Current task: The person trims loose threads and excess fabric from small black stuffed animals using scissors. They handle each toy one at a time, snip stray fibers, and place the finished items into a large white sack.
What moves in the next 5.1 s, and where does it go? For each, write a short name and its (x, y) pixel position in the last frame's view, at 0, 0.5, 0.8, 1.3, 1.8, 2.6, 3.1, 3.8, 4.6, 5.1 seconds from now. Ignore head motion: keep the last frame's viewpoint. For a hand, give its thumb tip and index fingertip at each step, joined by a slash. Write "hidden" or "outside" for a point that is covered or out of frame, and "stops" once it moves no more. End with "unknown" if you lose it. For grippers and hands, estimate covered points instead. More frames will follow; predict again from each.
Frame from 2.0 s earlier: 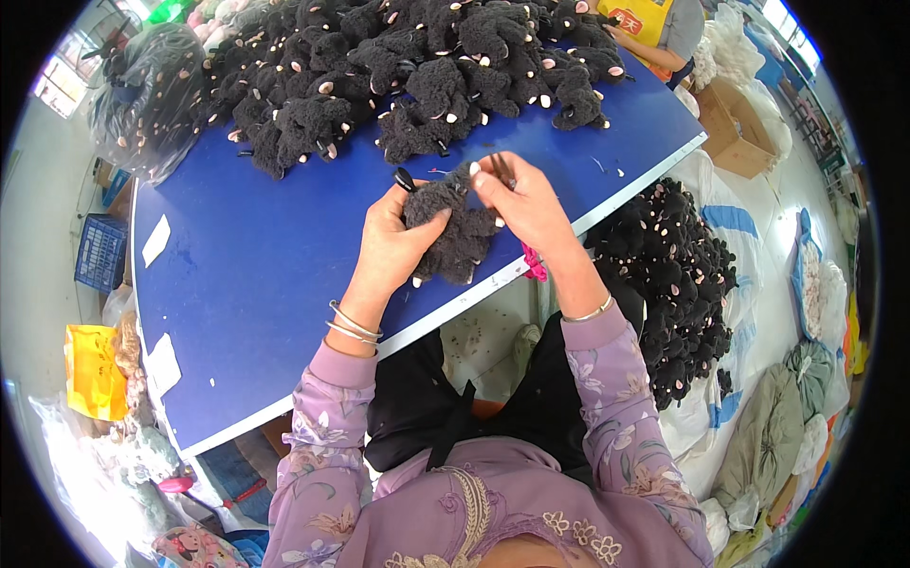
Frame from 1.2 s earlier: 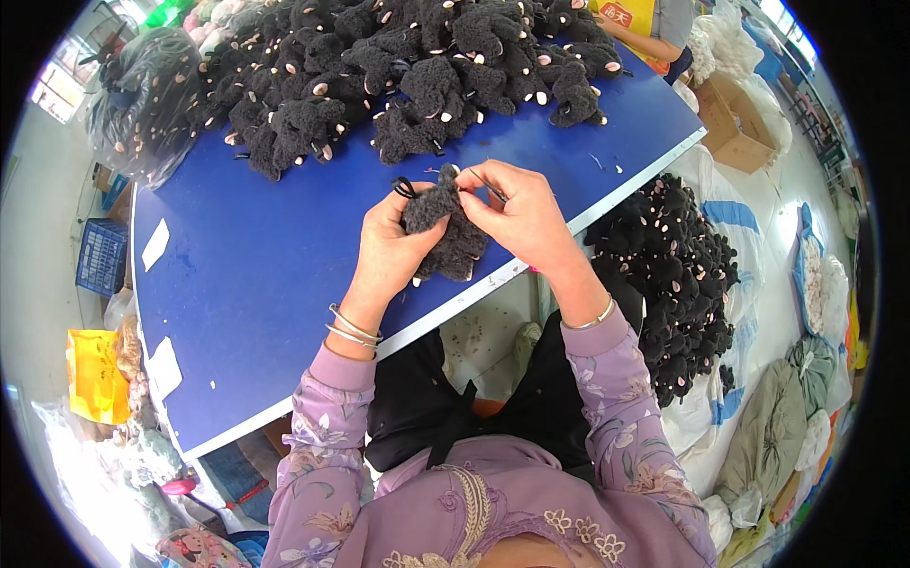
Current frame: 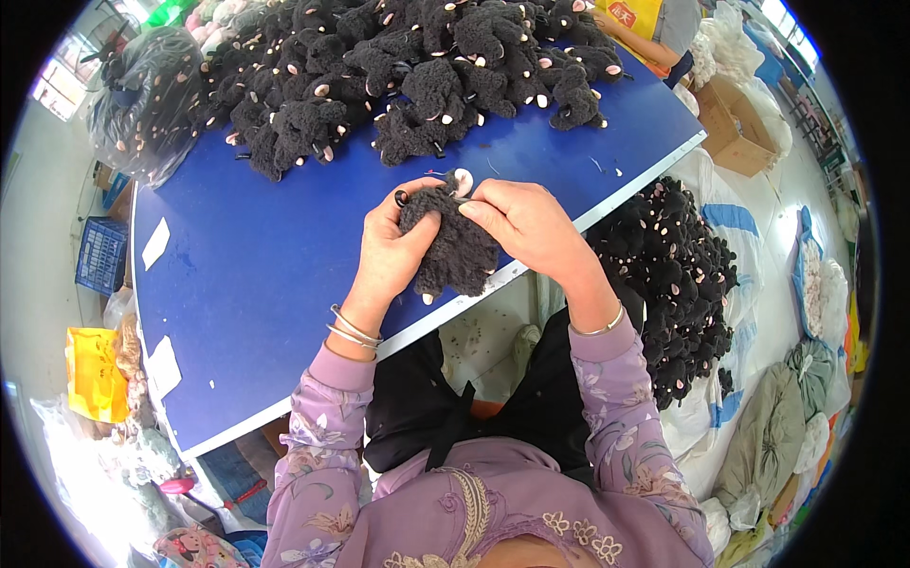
thread snips with pink cord: hidden hidden hidden hidden (485, 195) (475, 210) (472, 220) (529, 159) (516, 166) (529, 160)
black plush lamb: (452, 241) (453, 240) (453, 242) (458, 244) (439, 214) (388, 171) (398, 176) (741, 250) hidden hidden
black plush lamb: (408, 136) (408, 136) (408, 136) (408, 136) (408, 136) hidden hidden (408, 129) (467, 186) (450, 166)
black plush lamb: (435, 89) (435, 89) (435, 89) (435, 89) (435, 89) (435, 89) (435, 89) (441, 103) (488, 118) (488, 118)
left hand: (434, 214)/(440, 187) (437, 217)/(443, 187) (440, 218)/(446, 189) (445, 220)/(447, 193) (389, 175)/(406, 164) (397, 179)/(404, 171) (402, 184)/(409, 177) (435, 141)/(414, 104) (449, 167)/(463, 169) (423, 157)/(442, 157)
right hand: (468, 210)/(480, 209) (465, 207)/(476, 205) (463, 209)/(474, 207) (486, 169)/(492, 174) (454, 212)/(448, 196) (438, 211)/(455, 199) (441, 221)/(450, 217) (516, 153)/(495, 157) (486, 173)/(481, 166) (501, 161)/(489, 163)

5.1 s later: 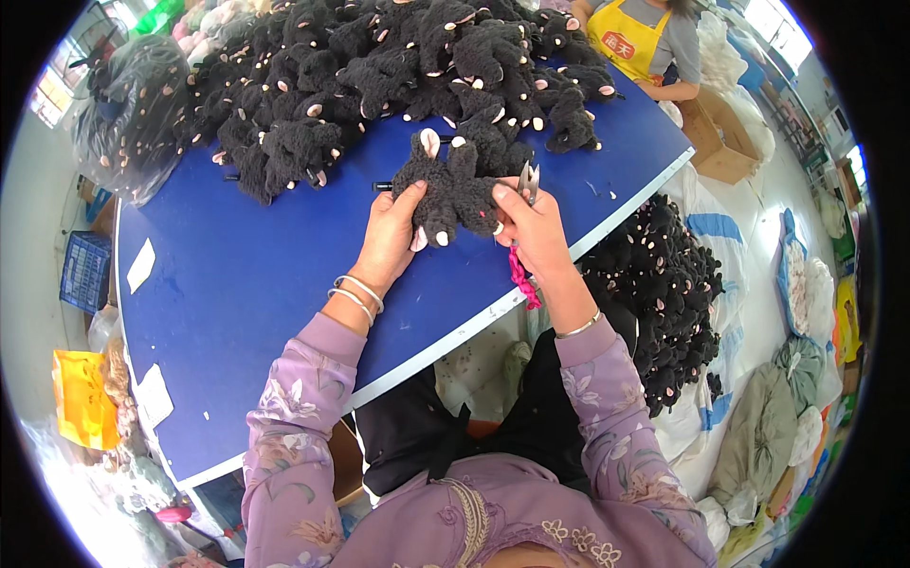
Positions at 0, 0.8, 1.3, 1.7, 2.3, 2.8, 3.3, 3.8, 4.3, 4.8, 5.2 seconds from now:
thread snips with pink cord: (528, 186) (516, 197) (512, 215) (492, 215) (505, 203) (515, 193) (522, 185) (530, 187) (528, 255) (528, 252) (550, 179)
black plush lamb: (448, 193) (435, 188) (424, 181) (431, 182) (427, 196) (460, 223) (457, 217) (464, 169) (478, 187) (499, 178) (487, 199)
left hand: (421, 183)/(439, 183) (411, 178)/(427, 175) (392, 168)/(415, 168) (409, 173)/(422, 180) (396, 173)/(406, 178) (438, 193)/(451, 195) (422, 173)/(444, 176) (446, 186)/(452, 174) (471, 212)/(465, 191) (445, 189)/(457, 187) (481, 236)/(480, 239)
right hand: (500, 188)/(486, 189) (481, 197)/(487, 191) (474, 214)/(479, 200) (458, 224)/(468, 207) (475, 246)/(484, 235) (478, 203)/(481, 196) (490, 194)/(494, 197) (496, 193)/(508, 186) (499, 186)/(493, 177) (521, 171)/(512, 161) (520, 184)/(510, 181)

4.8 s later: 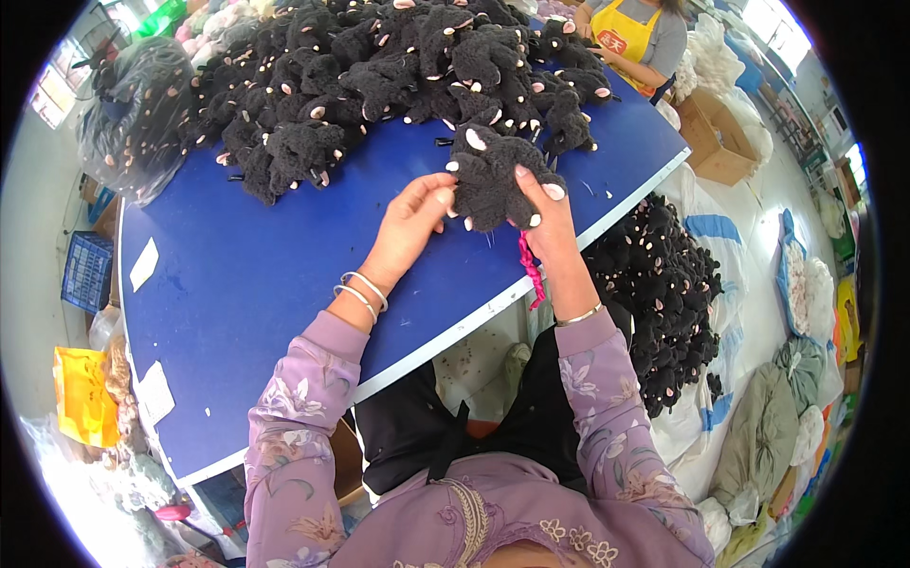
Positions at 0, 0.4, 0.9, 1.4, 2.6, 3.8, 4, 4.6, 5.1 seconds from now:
thread snips with pink cord: (526, 250) (546, 178) (540, 183) hidden (504, 206) (555, 160) (538, 181) (538, 182) (516, 194)
black plush lamb: (498, 177) (485, 198) (493, 202) (793, 264) hidden hidden hidden hidden hidden
black plush lamb: (489, 147) (489, 147) (489, 147) (485, 154) (447, 178) (488, 184) (470, 174) (451, 199) (469, 217)
left hand: (445, 188)/(456, 186) (480, 234)/(478, 237) (476, 223)/(479, 252) (444, 192)/(456, 200) (448, 205)/(428, 183) (476, 218)/(484, 237) (464, 202)/(480, 224) (447, 198)/(453, 184) (462, 204)/(471, 199)
right hand: (518, 170)/(510, 161) (517, 182)/(508, 180) (525, 181)/(519, 186) (504, 177)/(520, 147) (474, 203)/(473, 186) (536, 156)/(523, 159) (534, 159)/(514, 163) (503, 194)/(501, 180) (485, 194)/(487, 186)

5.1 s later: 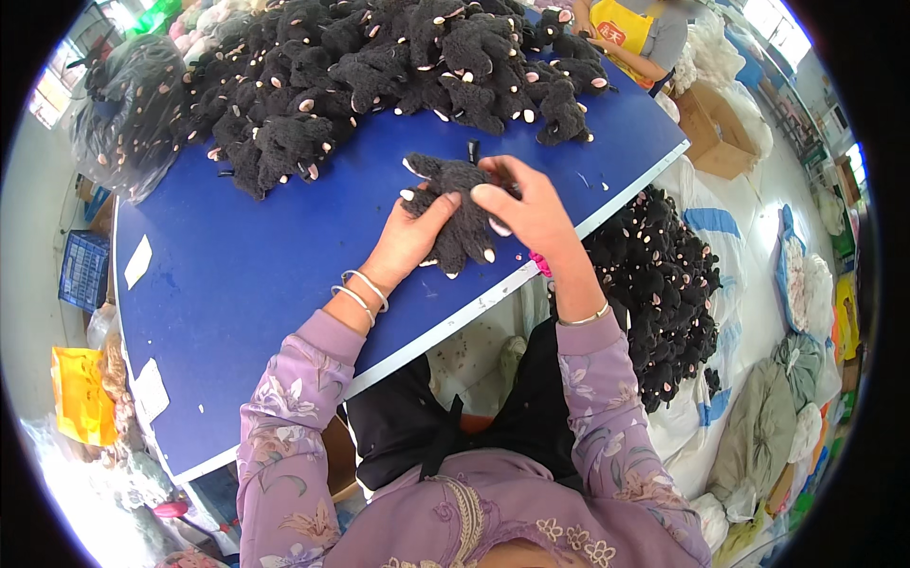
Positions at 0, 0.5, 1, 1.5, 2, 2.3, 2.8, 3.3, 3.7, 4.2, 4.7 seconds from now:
thread snips with pink cord: (509, 186) (610, 216) (508, 163) (508, 165) (498, 186) (495, 187) (520, 209) (532, 195) (528, 204) (542, 184) (555, 178)
black plush lamb: (458, 210) (662, 169) hidden hidden hidden hidden hidden hidden hidden hidden hidden
black plush lamb: (294, 143) (294, 143) (321, 144) (438, 187) (434, 186) (452, 189) (468, 188) (456, 194) (461, 199) (514, 176) (496, 171)
black plush lamb: (247, 168) (247, 168) (247, 168) (247, 168) (347, 209) (384, 220) stops
black plush lamb: hidden hidden hidden hidden (297, 183) (323, 187) stops
black plush lamb: hidden hidden hidden (327, 118) (363, 131) (377, 131) stops
left hand: (454, 197)/(463, 192) (348, 132)/(355, 121) (328, 174)/(308, 150) (265, 96)/(248, 83) (335, 143)/(320, 133) (413, 176)/(413, 164) (439, 192)/(447, 185) (419, 182)/(449, 181) (410, 183)/(442, 183) (421, 183)/(454, 202) (480, 221)/(458, 174)
right hand: (477, 186)/(480, 178) (679, 165)/(649, 144) (484, 169)/(478, 179) (486, 166)/(480, 176) (468, 187)/(480, 190) (474, 203)/(482, 190) (490, 216)/(497, 204) (501, 198)/(502, 196) (507, 209)/(500, 166) (516, 188)/(509, 207) (489, 217)/(493, 203)

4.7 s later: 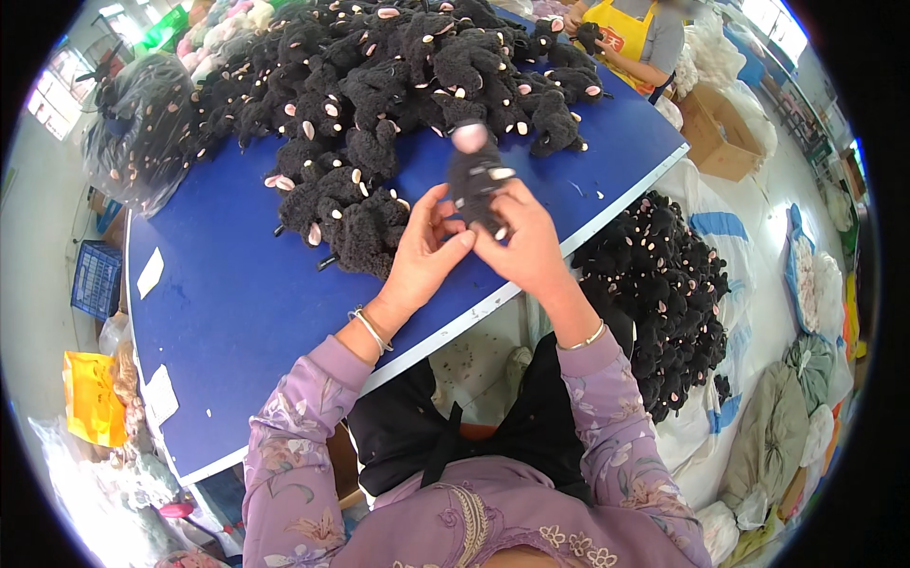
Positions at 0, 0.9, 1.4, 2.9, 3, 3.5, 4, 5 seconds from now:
thread snips with pink cord: (543, 188) (566, 177) (629, 212) (555, 171) (538, 181) (516, 278) (506, 277) (494, 199)
black plush lamb: (478, 185) (509, 200) (668, 133) hidden hidden hidden hidden hidden
black plush lamb: (370, 233) (370, 233) (370, 233) (431, 215) (438, 223) (431, 235) (430, 239) (460, 256)
left hand: (470, 234)/(450, 188) (433, 214)/(460, 236) (463, 230)/(455, 210) (420, 214)/(426, 209) (428, 218)/(434, 216) (402, 200)/(426, 203) (398, 197)/(426, 202) (438, 226)/(464, 227)
right hand: (479, 230)/(483, 215) (536, 175)/(534, 186) (692, 170)/(675, 157) (522, 167)/(511, 177) (506, 179)/(500, 186) (463, 231)/(462, 227) (459, 240)/(453, 225) (463, 217)/(464, 217)

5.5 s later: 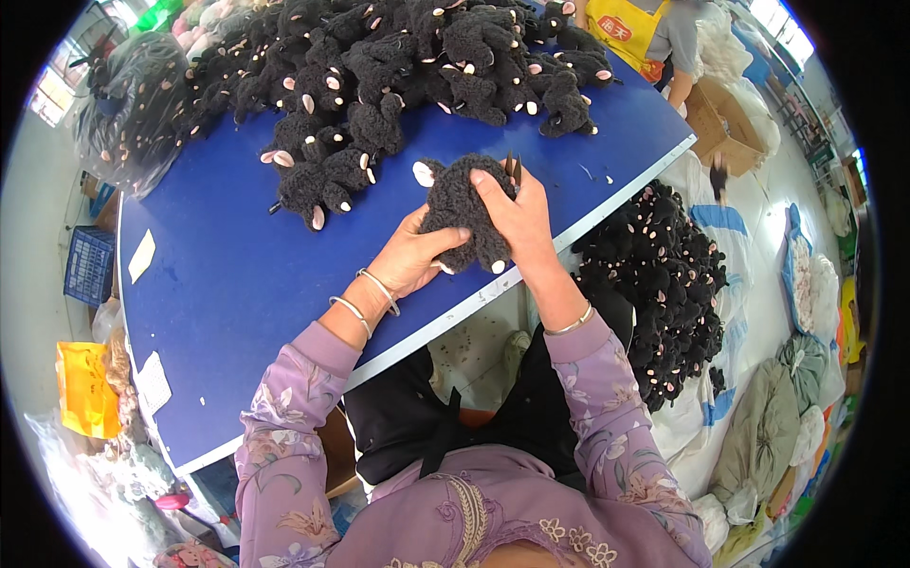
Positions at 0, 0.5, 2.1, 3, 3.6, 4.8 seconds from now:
thread snips with pink cord: (513, 175) (511, 173) (495, 181) (513, 169) (616, 219) (525, 160)
black plush lamb: (321, 183) (321, 183) (365, 207) (475, 265) (734, 193) (453, 204)
left hand: (463, 232)/(469, 207) (458, 236)/(465, 216) (343, 185)/(342, 181) (452, 284)/(448, 217) (387, 198)/(381, 175) (427, 217)/(419, 193)
right hand: (475, 175)/(479, 179) (478, 176)/(477, 183) (466, 189)/(468, 195) (479, 174)/(481, 181) (593, 160)/(564, 153) (481, 176)/(484, 165)

